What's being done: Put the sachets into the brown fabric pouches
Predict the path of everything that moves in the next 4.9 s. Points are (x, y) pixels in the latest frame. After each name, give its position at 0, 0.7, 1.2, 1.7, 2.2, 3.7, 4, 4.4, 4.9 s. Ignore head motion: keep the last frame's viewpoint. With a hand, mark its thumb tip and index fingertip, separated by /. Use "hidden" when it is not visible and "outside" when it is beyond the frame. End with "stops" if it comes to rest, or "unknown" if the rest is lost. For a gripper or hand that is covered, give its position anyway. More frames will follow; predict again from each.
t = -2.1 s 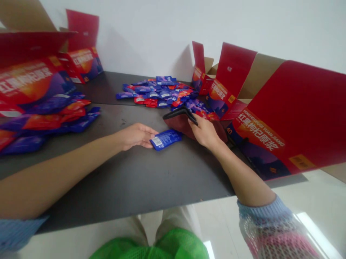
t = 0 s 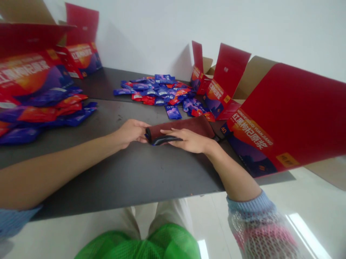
brown cloth with black trim: (182, 130) (203, 128) (184, 131) (189, 127) (181, 130) (181, 131) (173, 133) (181, 135) (198, 127)
blue sachet: (161, 133) (160, 133) (157, 135) (157, 134) (156, 135) (154, 138) (155, 135) (158, 131) (160, 132)
right hand: (167, 144)/(157, 138) (178, 128)/(177, 123) (166, 131)/(160, 120) (171, 136)/(163, 127) (166, 134)/(157, 128) (160, 140)/(153, 128) (158, 153)/(145, 143) (167, 144)/(164, 145) (181, 126)/(177, 118)

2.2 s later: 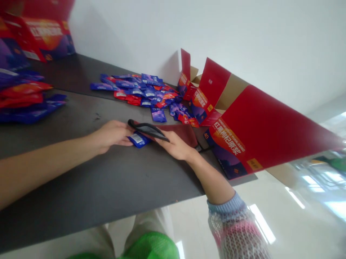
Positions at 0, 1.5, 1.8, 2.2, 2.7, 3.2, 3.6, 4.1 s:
brown cloth with black trim: (168, 135) (167, 135) (159, 138) (167, 140) (184, 132) (161, 136) (168, 132) (181, 129)
blue sachet: (140, 139) (137, 141) (139, 138) (142, 134) (145, 135) (139, 146) (138, 143) (145, 135)
left hand: (138, 135)/(139, 133) (136, 137)/(138, 136) (131, 140)/(140, 136) (136, 136)/(140, 135) (134, 138)/(139, 133) (138, 136)/(140, 134) (137, 141)/(140, 134) (138, 139)/(139, 133)
right hand: (152, 139)/(142, 131) (145, 144)/(137, 130) (142, 159)/(127, 147) (153, 149)/(148, 150) (167, 130)/(164, 122) (147, 143)/(136, 126) (162, 146)/(140, 132) (169, 132)/(160, 121)

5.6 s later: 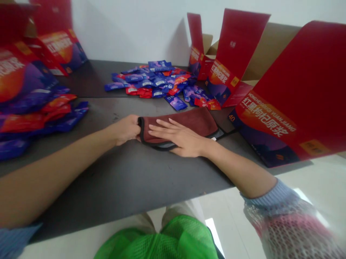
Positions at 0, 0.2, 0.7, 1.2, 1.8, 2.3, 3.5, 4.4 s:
brown cloth with black trim: (180, 127) (181, 125) (197, 118) (189, 118) (179, 128) (182, 128) (195, 117) (198, 116)
blue sachet: hidden (157, 142) (162, 131) (163, 131) (162, 126) (162, 122) (160, 132) (161, 133)
right hand: (166, 147)/(149, 132) (168, 143)/(151, 131) (179, 127)/(168, 117) (179, 127)/(167, 109) (158, 153)/(148, 141) (169, 136)/(159, 130) (189, 123)/(171, 112) (184, 116)/(178, 123)

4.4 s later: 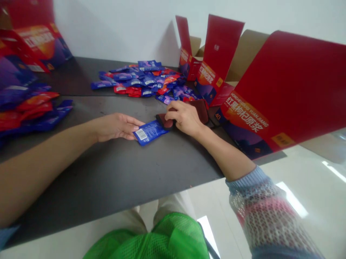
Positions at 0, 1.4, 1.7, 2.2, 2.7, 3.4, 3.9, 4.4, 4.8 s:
brown cloth with black trim: (187, 114) (159, 136) (167, 127) (174, 114) (165, 126) (186, 114) (161, 122) (183, 108) (157, 127)
blue sachet: (151, 132) (141, 126) (131, 149) (145, 134) (145, 133) (147, 132) (144, 132) (142, 131) (141, 132)
left hand: (144, 134)/(147, 128) (141, 173)/(148, 167) (149, 173)/(151, 161) (163, 160)/(155, 151) (164, 156)/(154, 155) (161, 156)/(152, 148) (165, 157)/(154, 154) (161, 154)/(150, 155) (159, 155)/(151, 163)
right hand: (173, 114)/(167, 121) (148, 157)/(127, 155) (162, 140)/(136, 135) (168, 117)/(156, 105) (160, 140)/(138, 137) (180, 120)/(161, 111) (160, 138)/(133, 137) (181, 123)/(159, 123) (163, 142)/(132, 144)

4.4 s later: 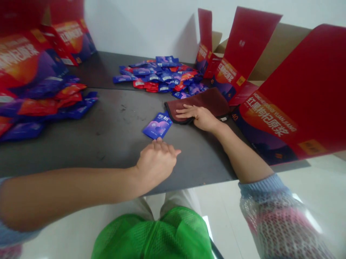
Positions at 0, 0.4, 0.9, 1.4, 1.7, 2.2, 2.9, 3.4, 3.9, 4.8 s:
brown cloth with black trim: (198, 106) (173, 123) (195, 114) (173, 120) (185, 112) (186, 110) (195, 109) (185, 109) (174, 120) (179, 117)
blue sachet: (158, 126) (157, 127) (156, 128) (155, 129) (155, 130) (158, 127) (158, 126) (159, 126) (157, 128) (154, 132)
left hand: (175, 150)/(165, 149) (174, 150)/(166, 157) (173, 150)/(163, 151) (173, 152)/(163, 158) (174, 151)/(164, 152) stops
right hand: (195, 121)/(174, 119) (178, 138)/(150, 137) (188, 124)/(168, 118) (172, 135)/(152, 138) (183, 123)/(163, 121) (188, 116)/(172, 103) (185, 122)/(169, 110) (183, 115)/(174, 98) (173, 140)/(149, 128) (179, 132)/(159, 117)

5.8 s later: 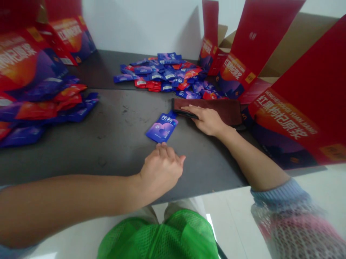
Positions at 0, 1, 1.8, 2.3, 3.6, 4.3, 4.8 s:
brown cloth with black trim: (208, 112) (199, 106) (194, 110) hidden (209, 113) (213, 114) (213, 114)
left hand: (179, 155)/(168, 156) (179, 155)/(168, 157) (179, 153)/(168, 156) (179, 154)/(170, 155) (165, 137)/(158, 125) (164, 132)/(159, 121) (164, 131)/(160, 118)
right hand: (193, 119)/(181, 108) (195, 121)/(174, 111) (184, 127)/(169, 113) unknown

